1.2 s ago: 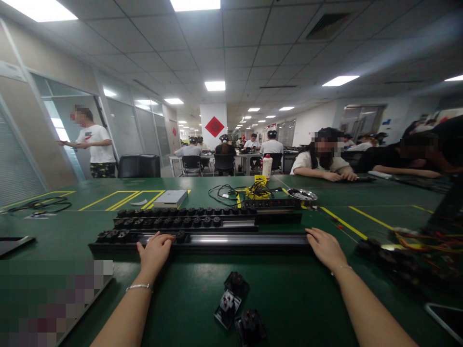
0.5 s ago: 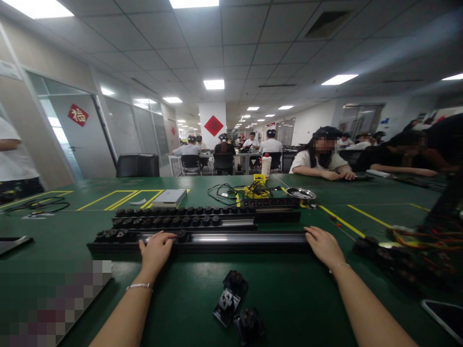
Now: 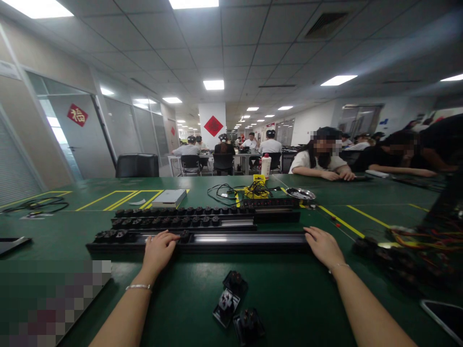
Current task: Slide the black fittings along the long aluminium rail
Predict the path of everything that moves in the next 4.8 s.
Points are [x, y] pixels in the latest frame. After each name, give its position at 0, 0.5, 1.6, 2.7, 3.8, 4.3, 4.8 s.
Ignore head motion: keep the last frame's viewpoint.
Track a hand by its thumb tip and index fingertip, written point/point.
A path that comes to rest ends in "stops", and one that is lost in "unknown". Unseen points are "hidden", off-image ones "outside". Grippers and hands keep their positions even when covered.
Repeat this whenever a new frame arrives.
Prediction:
black square fitting: [184, 235] [187, 235] [195, 236] [203, 236] [213, 236] [215, 236] [218, 235]
left hand: [172, 240]/[179, 239] [177, 241]/[182, 240] [186, 243]/[190, 239] [195, 247]/[200, 238] [204, 252]/[209, 239] [205, 252]/[211, 239] [209, 254]/[213, 239]

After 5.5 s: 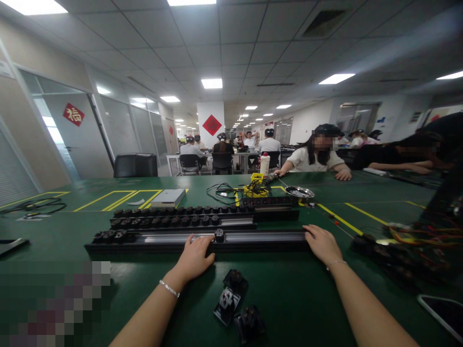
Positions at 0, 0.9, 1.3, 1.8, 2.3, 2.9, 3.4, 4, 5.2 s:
black square fitting: [219, 235] [223, 235] [224, 235] [225, 235] [225, 235] [227, 234] [228, 234] [232, 235] [240, 235]
right hand: [307, 231]/[303, 227] [307, 231]/[303, 228] [306, 231]/[300, 227] [238, 254]/[229, 241] [240, 254]/[229, 241] [242, 253]/[230, 241] [243, 252]/[232, 240] [248, 251]/[236, 240] [256, 248]/[244, 240]

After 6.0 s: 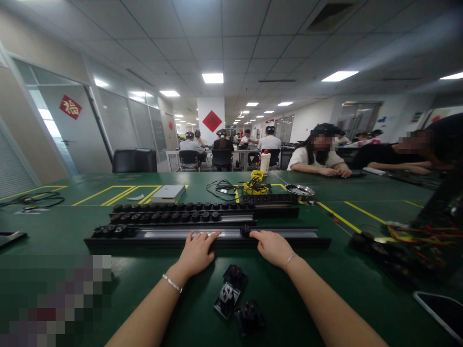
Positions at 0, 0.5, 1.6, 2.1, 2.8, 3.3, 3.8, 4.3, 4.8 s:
black square fitting: [245, 230] [248, 231] [258, 231] [260, 231] [265, 228] [266, 228] [269, 228] [272, 228] [277, 228]
right hand: [261, 243]/[250, 237] [263, 243]/[253, 238] [267, 241]/[264, 241] [270, 238]/[267, 241] [259, 229]/[267, 223] [261, 231]/[268, 222] [265, 231]/[272, 222] [269, 231]/[275, 221] [273, 231]/[279, 222]

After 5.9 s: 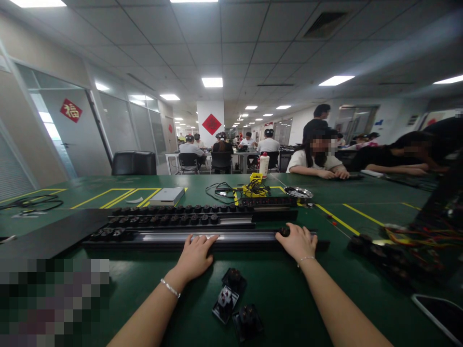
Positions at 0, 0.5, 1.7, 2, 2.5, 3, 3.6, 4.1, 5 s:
black square fitting: [285, 230] [287, 230] [296, 231] [298, 231] [300, 231] [308, 231] [311, 230] [316, 231] [323, 231]
right hand: [280, 233]/[286, 225] [283, 233]/[287, 226] [290, 233]/[294, 228] [291, 232]/[298, 228] [294, 232]/[303, 227] [301, 231]/[307, 227] [303, 231]/[311, 225] [309, 232]/[314, 225] [314, 231]/[323, 226]

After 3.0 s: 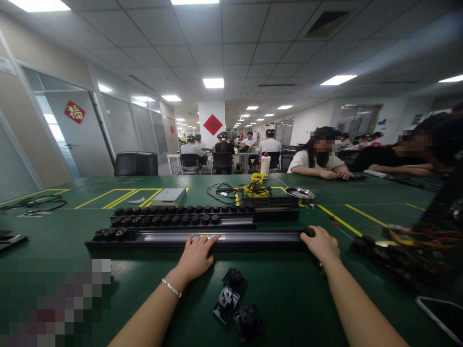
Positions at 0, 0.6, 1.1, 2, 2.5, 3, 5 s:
black square fitting: [310, 231] [312, 231] [318, 231] [324, 231] [326, 232] [328, 233] [352, 235]
right hand: [303, 232]/[309, 228] [304, 232]/[312, 225] [311, 232]/[316, 226] [315, 231]/[324, 227] [316, 232]/[326, 227] [318, 232]/[327, 228] [342, 232]/[353, 227]

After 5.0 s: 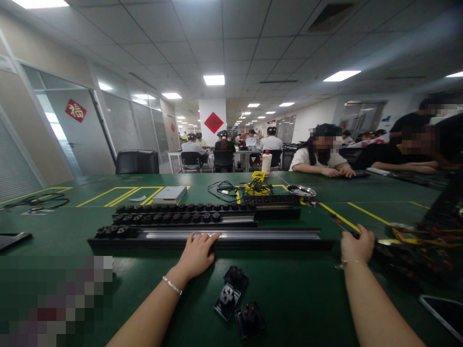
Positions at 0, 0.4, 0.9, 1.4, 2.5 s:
black square fitting: [355, 233] [345, 226] stops
left hand: [211, 254]/[219, 235] [206, 245]/[213, 232] [148, 228]/[132, 222] [143, 230]/[133, 227] [149, 229]/[138, 225]
right hand: [345, 230]/[356, 225] [324, 228]/[326, 218] [312, 231]/[308, 225] stops

